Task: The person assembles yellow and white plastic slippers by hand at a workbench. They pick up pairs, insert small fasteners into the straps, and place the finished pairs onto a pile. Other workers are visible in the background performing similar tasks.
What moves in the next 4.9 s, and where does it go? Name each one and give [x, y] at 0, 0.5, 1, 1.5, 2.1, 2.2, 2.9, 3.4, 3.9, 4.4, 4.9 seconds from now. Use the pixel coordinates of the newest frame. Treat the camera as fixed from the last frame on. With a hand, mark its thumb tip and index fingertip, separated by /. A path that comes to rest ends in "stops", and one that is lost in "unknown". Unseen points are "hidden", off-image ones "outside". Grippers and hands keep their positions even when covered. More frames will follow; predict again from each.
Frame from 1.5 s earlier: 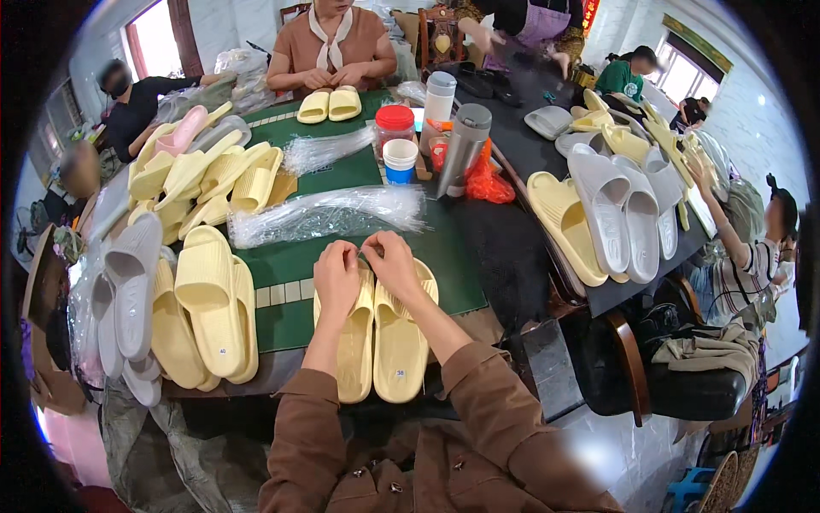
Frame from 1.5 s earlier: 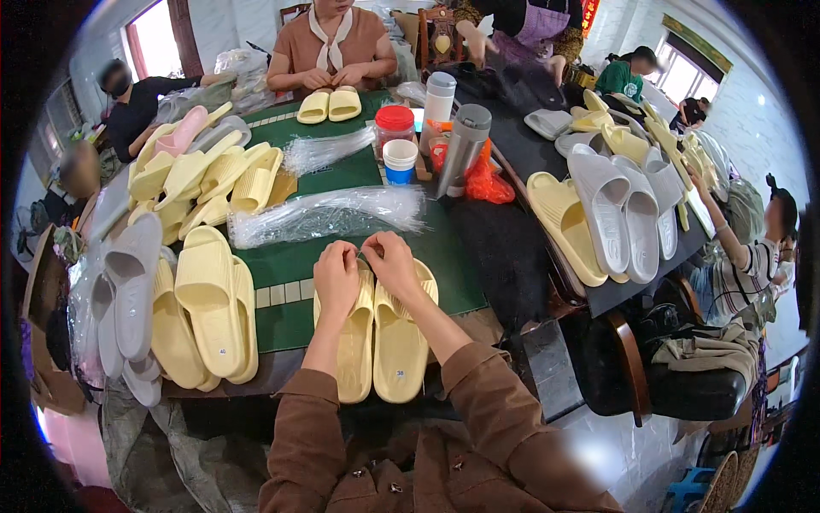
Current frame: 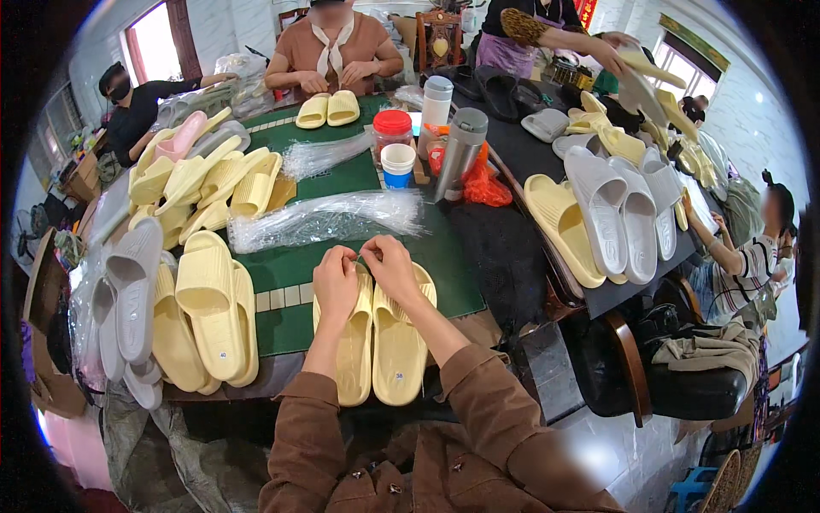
right hand: [363, 252]/[367, 251] [364, 252]/[367, 251] [364, 252]/[367, 251] [364, 253]/[367, 252] [362, 253]/[365, 253] [362, 254]/[366, 253] [373, 242]/[376, 243] [375, 240]/[377, 240] [372, 240]/[375, 242] stops

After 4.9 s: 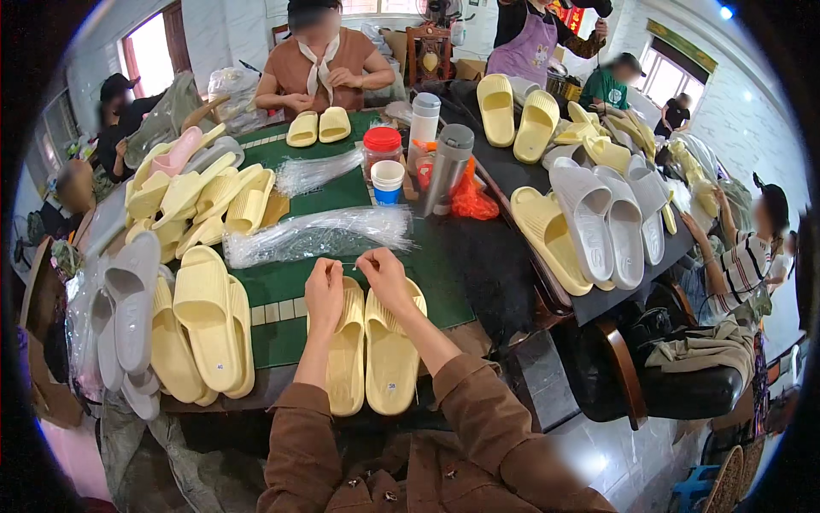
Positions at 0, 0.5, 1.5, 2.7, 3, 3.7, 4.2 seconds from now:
clear plastic loop fastener: hidden hidden hidden hidden [389, 235] [421, 301] [460, 335]
left hand: [337, 263]/[336, 269] [338, 263]/[337, 267] [338, 264]/[336, 268] [381, 353]/[355, 323] [376, 343]/[353, 320] [371, 348]/[358, 329] [404, 401]/[407, 375]
right hand: [360, 259]/[365, 262] [360, 259]/[364, 260] [360, 260]/[365, 260] [363, 256]/[365, 259] [397, 238]/[390, 238] [415, 338]/[405, 332] [441, 348]/[425, 352]

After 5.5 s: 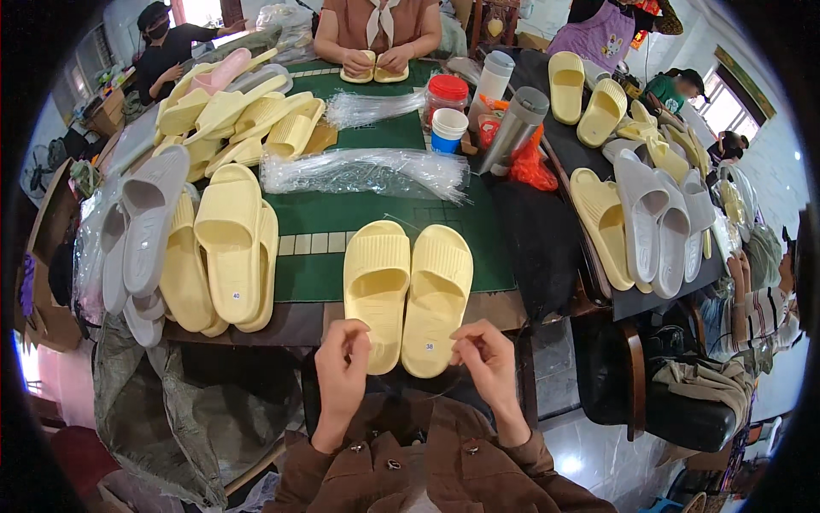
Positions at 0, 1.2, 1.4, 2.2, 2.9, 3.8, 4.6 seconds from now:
clear plastic loop fastener: [410, 337] hidden hidden hidden [426, 215] [402, 225] [399, 198]
left hand: [359, 336]/[358, 324] [409, 318]/[392, 273] [413, 321]/[394, 276] [416, 288]/[399, 276] [419, 282]/[400, 271] [419, 282]/[401, 266] [396, 209]/[394, 194]
right hand: [461, 341]/[456, 334] [407, 290]/[420, 281] [404, 281]/[414, 283] [410, 295]/[417, 282] [427, 200]/[426, 191] [403, 208]/[398, 205] [404, 197]/[402, 194]

